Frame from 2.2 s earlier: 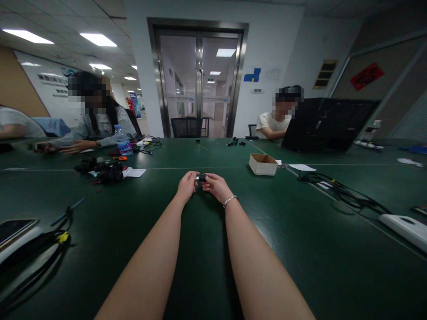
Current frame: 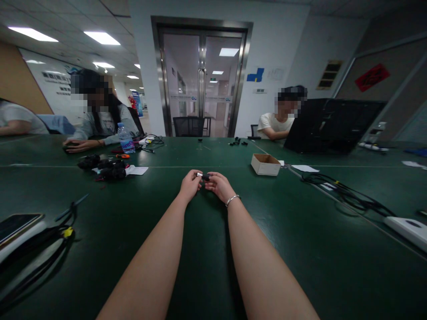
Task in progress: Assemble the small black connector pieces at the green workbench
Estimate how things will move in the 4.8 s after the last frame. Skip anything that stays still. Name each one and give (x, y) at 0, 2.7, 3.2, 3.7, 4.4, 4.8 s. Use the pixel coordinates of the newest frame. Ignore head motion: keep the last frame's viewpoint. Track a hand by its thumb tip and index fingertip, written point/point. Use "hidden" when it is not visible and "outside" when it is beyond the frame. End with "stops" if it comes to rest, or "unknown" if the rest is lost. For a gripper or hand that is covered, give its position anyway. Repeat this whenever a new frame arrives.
small black connector with metal end: (204, 177) (231, 189) (207, 180) stops
right hand: (208, 179)/(208, 174) (226, 196)/(226, 194) (201, 186)/(203, 183) (202, 187)/(204, 183) (201, 183)/(201, 179) (207, 178)/(207, 174)

